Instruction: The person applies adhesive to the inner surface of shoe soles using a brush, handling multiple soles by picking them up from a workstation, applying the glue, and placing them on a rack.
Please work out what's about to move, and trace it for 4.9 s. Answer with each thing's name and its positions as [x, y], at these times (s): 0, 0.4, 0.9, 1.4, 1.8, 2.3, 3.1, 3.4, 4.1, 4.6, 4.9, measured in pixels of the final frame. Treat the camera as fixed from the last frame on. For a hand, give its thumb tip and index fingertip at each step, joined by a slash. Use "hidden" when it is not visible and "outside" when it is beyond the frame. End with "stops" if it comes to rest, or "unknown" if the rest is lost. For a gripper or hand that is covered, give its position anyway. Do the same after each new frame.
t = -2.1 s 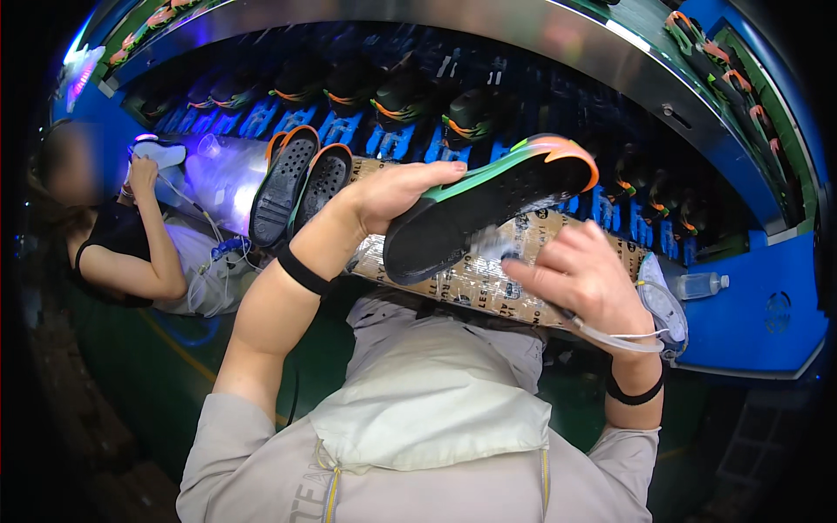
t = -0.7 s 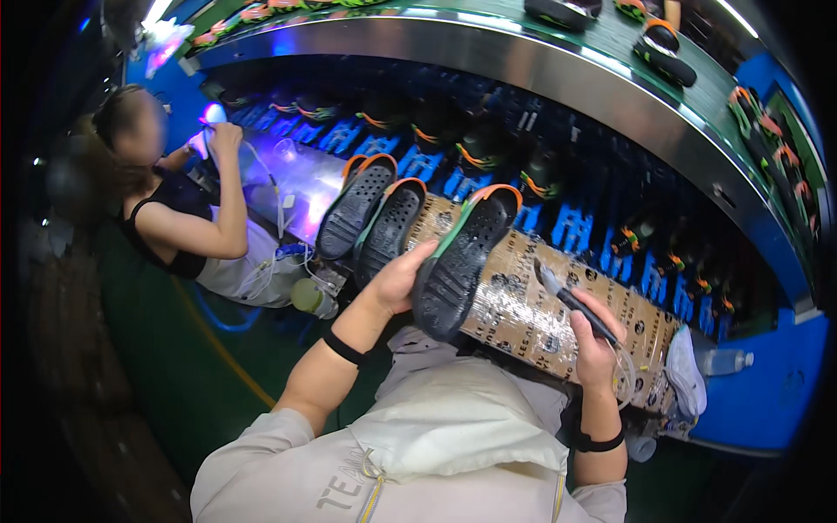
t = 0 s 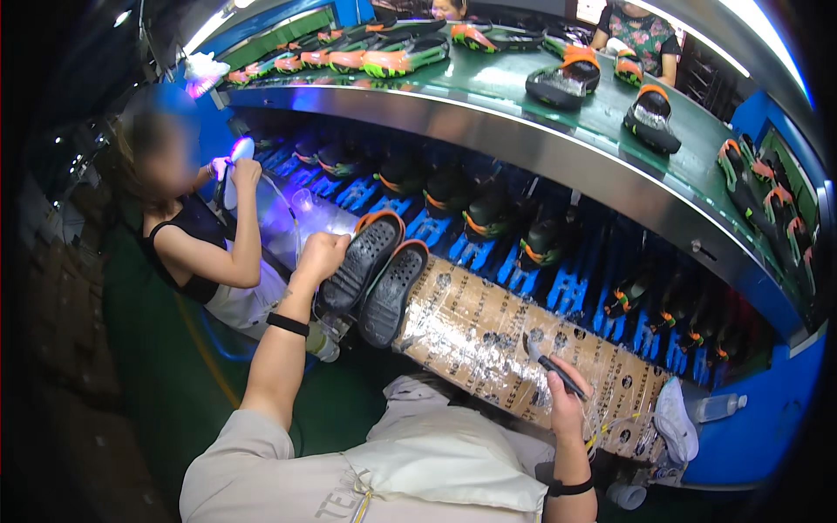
glue brush with feed tube: [555, 369] [566, 368] [578, 373] [580, 360] [537, 333] [528, 319] [492, 342] [490, 355] [481, 350] [492, 376] [508, 351]
black sole with orange and green rim: [407, 56] [408, 50] [400, 64] [468, 287] [495, 351] [495, 354] [481, 340] [475, 333] [430, 250] [467, 235] [532, 253]
left hand: [347, 234]/[341, 241] [406, 65]/[406, 44] [400, 78]/[381, 74] [457, 270]/[485, 267] [460, 305]/[508, 317] [463, 308]/[510, 315] [455, 297]/[500, 300] [443, 287]/[495, 288] [393, 219]/[473, 224] [396, 189]/[510, 214] [492, 188]/[551, 213]
right hand: [548, 375]/[552, 360] [560, 376]/[567, 360] [571, 375]/[577, 361] [573, 359]/[574, 345] [525, 331]/[527, 316] [513, 317]/[517, 302] [491, 345]/[489, 326] [486, 354]/[481, 336] [464, 369]/[460, 345] [471, 385]/[467, 361] [492, 357]/[486, 332]

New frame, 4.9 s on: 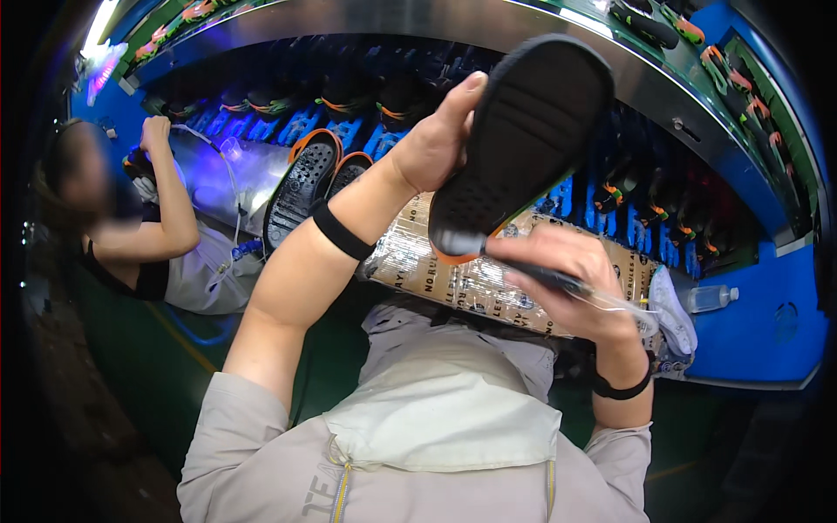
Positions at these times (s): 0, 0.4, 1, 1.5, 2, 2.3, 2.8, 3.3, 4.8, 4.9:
glue brush with feed tube: [523, 267] [509, 263] [544, 260] [549, 254] [496, 250] [503, 262] [513, 203] [479, 259] [517, 286] [516, 319]
black sole with orange and green rim: [515, 146] [549, 182] [457, 157] [436, 283] [472, 239] [465, 234] [464, 230] [446, 208] [464, 132] [497, 155]
left hand: [472, 68]/[543, 96] [569, 121]/[560, 177] [404, 114]/[463, 117] [409, 259]/[454, 274] [439, 235]/[480, 232] [438, 228]/[487, 228] [424, 225]/[477, 215] [409, 208]/[474, 204] [407, 130]/[499, 141] [442, 130]/[512, 149]
right hand: [503, 277]/[492, 248] [499, 281]/[482, 255] [535, 267]/[528, 243] [538, 254]/[537, 240] [485, 249]/[489, 233] [492, 263]/[493, 247] [492, 215]/[496, 192] [470, 254]/[467, 232] [497, 335]/[487, 303] [502, 328]/[489, 301]

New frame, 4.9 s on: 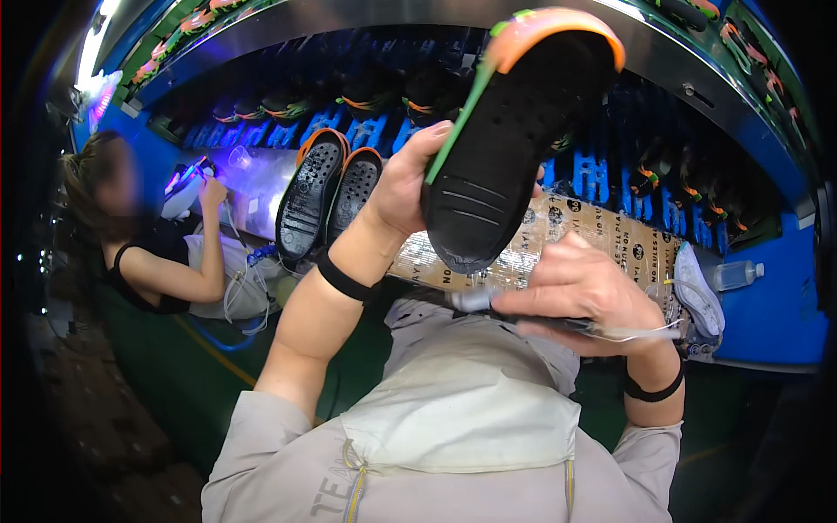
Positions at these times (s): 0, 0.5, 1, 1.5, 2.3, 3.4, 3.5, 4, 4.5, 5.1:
glue brush with feed tube: [534, 314] [533, 301] [521, 303] [571, 200] [566, 245] [561, 256] [560, 257] [558, 254] [560, 253] [585, 234]
black sole with orange and green rim: [507, 137] [547, 180] [533, 191] [504, 230] [491, 201] outside stops
black sole with orange and green rim: hidden hidden hidden hidden hidden outside outside outside outside [434, 181]
left hand: [440, 115]/[519, 129] [509, 142]/[536, 157] [489, 154]/[522, 166] [468, 206]/[519, 217] [470, 229]/[482, 185] outside outside outside outside [408, 173]/[456, 155]
right hand: [519, 325]/[504, 296] [533, 317]/[511, 292] [511, 316]/[497, 289] [560, 218]/[559, 191] [554, 245]/[551, 232] [554, 259]/[558, 243] [554, 259]/[558, 243] [550, 257]/[557, 241] [551, 257]/[557, 240] [573, 233]/[572, 216]

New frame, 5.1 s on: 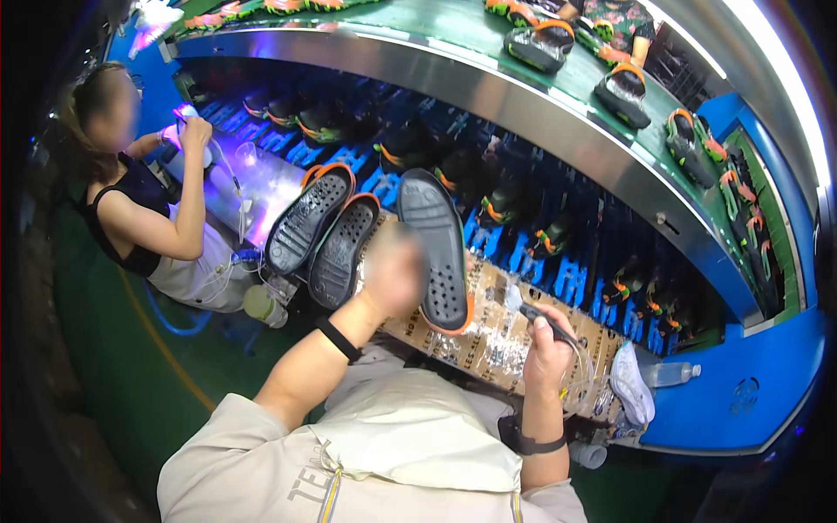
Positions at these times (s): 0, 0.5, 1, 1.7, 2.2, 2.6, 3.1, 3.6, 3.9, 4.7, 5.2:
glue brush with feed tube: [544, 322] [501, 286] [488, 285] [477, 306] [459, 327] [459, 339] [476, 344] [483, 325] [485, 329] [534, 312] [520, 285]
black sole with orange and green rim: [435, 250] [458, 309] [459, 312] [455, 304] [444, 277] [427, 233] [458, 208] [518, 241] [510, 265] [411, 297] [448, 307]
left hand: [413, 234]/[455, 230] [421, 269]/[473, 279] [430, 273]/[477, 281] [422, 264]/[471, 271] [403, 235]/[465, 243] [384, 196]/[456, 214] [397, 157]/[490, 184] [528, 187]/[541, 229] [562, 225]/[530, 260] [372, 249]/[422, 280] [411, 297]/[457, 308]
right hand: [534, 319]/[536, 305] [488, 286]/[489, 273] [475, 284]/[480, 270] [469, 306]/[470, 285] [454, 329]/[455, 310] [444, 346]/[444, 323] [464, 346]/[462, 319] [476, 330]/[469, 307] [477, 331]/[466, 309] [526, 313]/[525, 302] [506, 276]/[508, 273]

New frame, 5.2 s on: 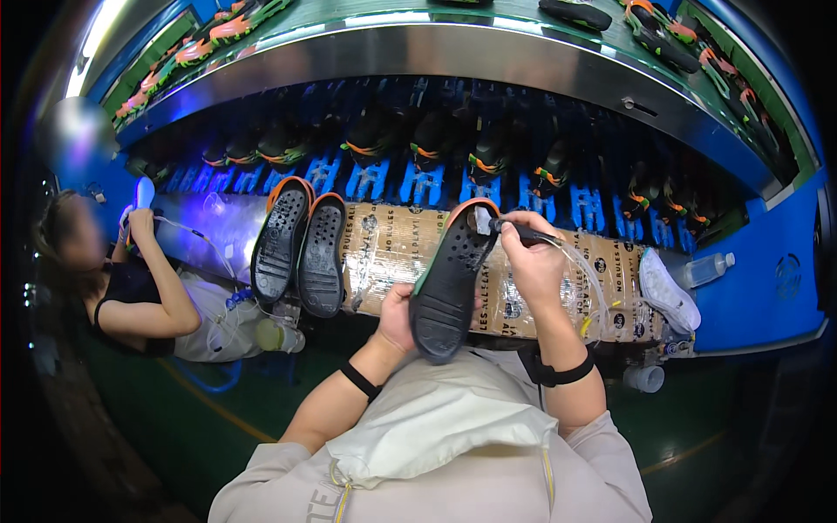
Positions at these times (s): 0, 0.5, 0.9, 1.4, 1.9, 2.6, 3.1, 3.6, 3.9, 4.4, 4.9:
glue brush with feed tube: [518, 231] [468, 312] [452, 250] [451, 253] [453, 273] [471, 347] [482, 317] [495, 307] [502, 285] [477, 303] [536, 253]
black sole with orange and green rim: [452, 278] [444, 250] [435, 251] [427, 233] [405, 212] [398, 176] [465, 173] [502, 214] [488, 219] [458, 244] [444, 230]
left hand: [412, 282]/[464, 275] [409, 256]/[461, 247] [395, 257]/[445, 241] [382, 246]/[432, 228] [357, 227]/[434, 202] [335, 193]/[433, 169] [395, 167]/[472, 173] [453, 184]/[485, 194] [438, 194]/[481, 205] [416, 226]/[474, 231] [422, 252]/[439, 211]
right hand: [500, 227]/[501, 223] [462, 308]/[457, 291] [451, 243]/[449, 221] [441, 261]/[437, 236] [439, 301]/[430, 275] [458, 353]/[438, 330] [479, 331]/[462, 311] [489, 334]/[470, 311] [501, 303]/[490, 277] [485, 303]/[467, 287] [521, 261]/[516, 248]

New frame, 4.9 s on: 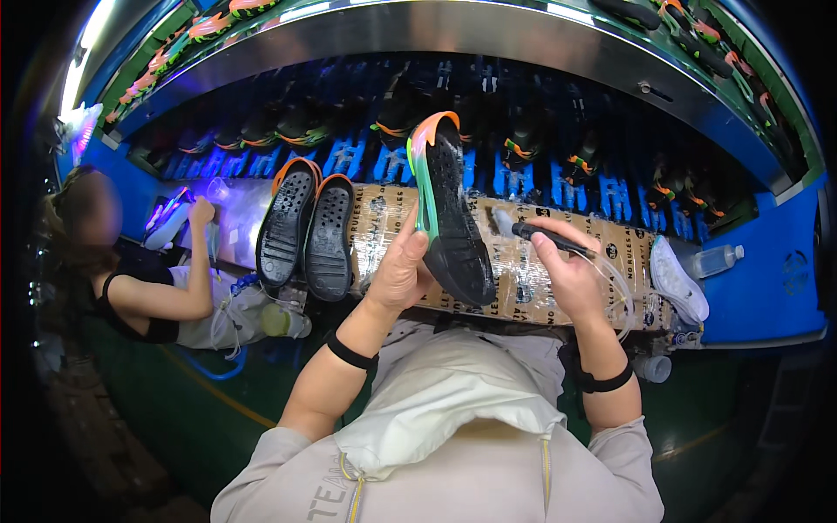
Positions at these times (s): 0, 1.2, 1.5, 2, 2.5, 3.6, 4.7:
glue brush with feed tube: [544, 235] [542, 261] [545, 259] [551, 256] [555, 254] [450, 232] [429, 241]
black sole with orange and green rim: [449, 209] outside outside outside outside hidden hidden
black sole with orange and green rim: hidden outside outside outside [260, 9] [431, 247] [408, 243]
left hand: [424, 231]/[444, 190] [335, 12]/[363, 9] outside [258, 17]/outside [264, 17]/[244, 14] [395, 222]/[445, 210] [355, 214]/[412, 195]
right hand: [529, 243]/[523, 229] [537, 265]/[536, 251] [539, 263]/[538, 249] [550, 262]/[548, 246] [550, 255]/[548, 242] [442, 238]/[440, 221] [420, 264]/[414, 240]

